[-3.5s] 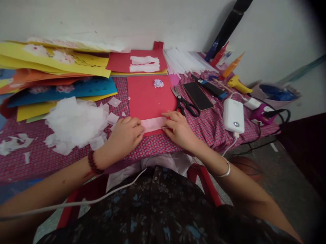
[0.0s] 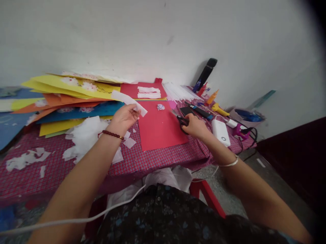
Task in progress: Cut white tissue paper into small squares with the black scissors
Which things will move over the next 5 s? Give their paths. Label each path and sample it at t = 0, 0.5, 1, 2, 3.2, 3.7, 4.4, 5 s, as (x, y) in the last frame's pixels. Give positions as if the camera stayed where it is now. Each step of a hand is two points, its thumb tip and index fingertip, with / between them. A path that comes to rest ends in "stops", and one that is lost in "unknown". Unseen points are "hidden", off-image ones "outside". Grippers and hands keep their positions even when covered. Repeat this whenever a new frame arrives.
black scissors: (181, 119) (159, 113) (153, 125) (156, 123) (158, 123) (156, 123) (152, 125) (156, 124)
folded white tissue strip: (129, 102) (115, 94) (120, 98) (125, 101) (137, 106) (136, 108) (134, 113) (123, 107)
left hand: (140, 106)/(133, 105) (118, 93)/(111, 94) (121, 95)/(115, 94) (136, 106)/(132, 95) (143, 108)/(141, 104) (117, 89)/(130, 99) (127, 102)/(131, 99) (116, 98)/(121, 94)
right hand: (183, 126)/(186, 119) (162, 122)/(151, 113) (161, 125)/(149, 128) (161, 120)/(151, 124) (160, 119)/(154, 126) (158, 122)/(154, 128) (158, 125)/(149, 130) (163, 124)/(150, 128)

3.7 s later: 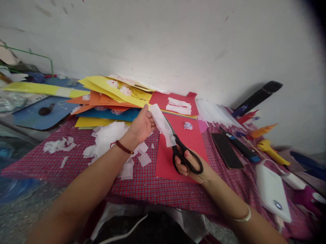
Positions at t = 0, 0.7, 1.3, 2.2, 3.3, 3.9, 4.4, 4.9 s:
black scissors: (180, 146) (175, 147) (179, 148) (171, 154) (176, 150) (180, 145) (186, 146) (185, 144)
folded white tissue strip: (162, 125) (158, 128) (149, 118) (136, 117) (153, 123) (166, 138) (172, 141) (169, 139)
left hand: (150, 101)/(159, 113) (155, 115)/(160, 113) (145, 108)/(152, 106) (133, 100)/(134, 97) (150, 109)/(157, 109) (162, 123)/(164, 124) (167, 128)/(168, 129) (164, 126)/(167, 127)
right hand: (184, 150)/(177, 154) (184, 156)/(171, 154) (191, 157)/(172, 153) (184, 165)/(168, 165) (188, 158)/(169, 157) (190, 152)/(172, 152) (196, 147)/(176, 152) (195, 152)/(175, 150)

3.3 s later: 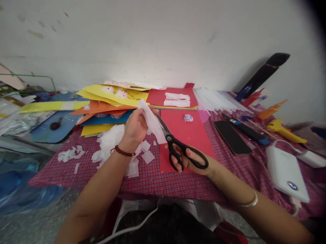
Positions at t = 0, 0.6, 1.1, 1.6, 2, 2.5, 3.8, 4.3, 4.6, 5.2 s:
black scissors: (175, 144) (179, 138) (184, 138) (183, 137) (183, 133) (178, 137) (182, 132) stops
folded white tissue strip: (152, 121) (167, 134) (173, 136) (170, 134) (147, 112) (174, 94) (181, 100) stops
left hand: (144, 108)/(151, 107) (159, 119)/(161, 120) (165, 124)/(166, 124) (162, 123)/(164, 123) (148, 98)/(146, 98) (182, 89)/(173, 95) (69, 176)/(77, 171) (68, 145)/(73, 142) (84, 146)/(85, 147) (77, 142)/(77, 148)
right hand: (187, 150)/(170, 152) (188, 144)/(172, 146) (194, 139)/(175, 146) (192, 143)/(175, 144) (184, 142)/(181, 131) (182, 148)/(177, 137) (186, 141)/(187, 129) (189, 142)/(190, 130) unknown

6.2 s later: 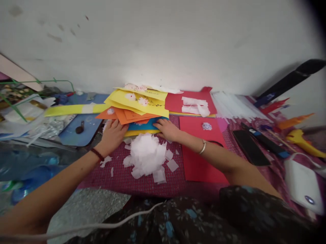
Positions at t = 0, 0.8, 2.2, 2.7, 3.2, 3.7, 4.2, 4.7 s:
large white tissue sheet: (158, 88) (158, 88) (160, 86) (163, 85) (181, 24) (215, 104) (222, 101) (210, 104)
left hand: (123, 130)/(129, 125) (125, 127)/(127, 124) (164, 83)/(162, 84) (170, 82)/(168, 81) outside (237, 106)/(238, 97) (229, 95)/(223, 95) (211, 124)/(212, 117)
right hand: (157, 134)/(152, 125) (151, 126)/(147, 120) (192, 148)/(186, 143) (192, 149)/(186, 144) (200, 139)/(199, 124) (271, 97)/(248, 91) (273, 82)/(260, 77) (282, 47)/(273, 49)

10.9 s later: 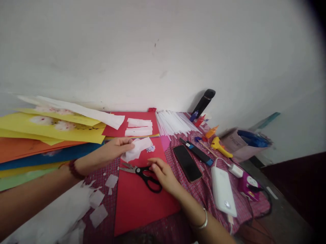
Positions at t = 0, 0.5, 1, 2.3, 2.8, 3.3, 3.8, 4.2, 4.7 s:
black scissors: (142, 174) (142, 174) (142, 174) (144, 172) outside outside (101, 243) (107, 239) (106, 241)
folded white tissue strip: (137, 148) (130, 168) (146, 161) (75, 228) (63, 225) (62, 230) (68, 229) (76, 225) (70, 225)
left hand: (137, 146)/(135, 149) (125, 160)/(126, 166) unknown
right hand: (151, 165)/(146, 162) (139, 160)/(143, 164) (152, 154)/(153, 157) (153, 180)/(151, 167) outside/(114, 238) outside outside/(96, 242) outside/(100, 240) outside/(100, 237)

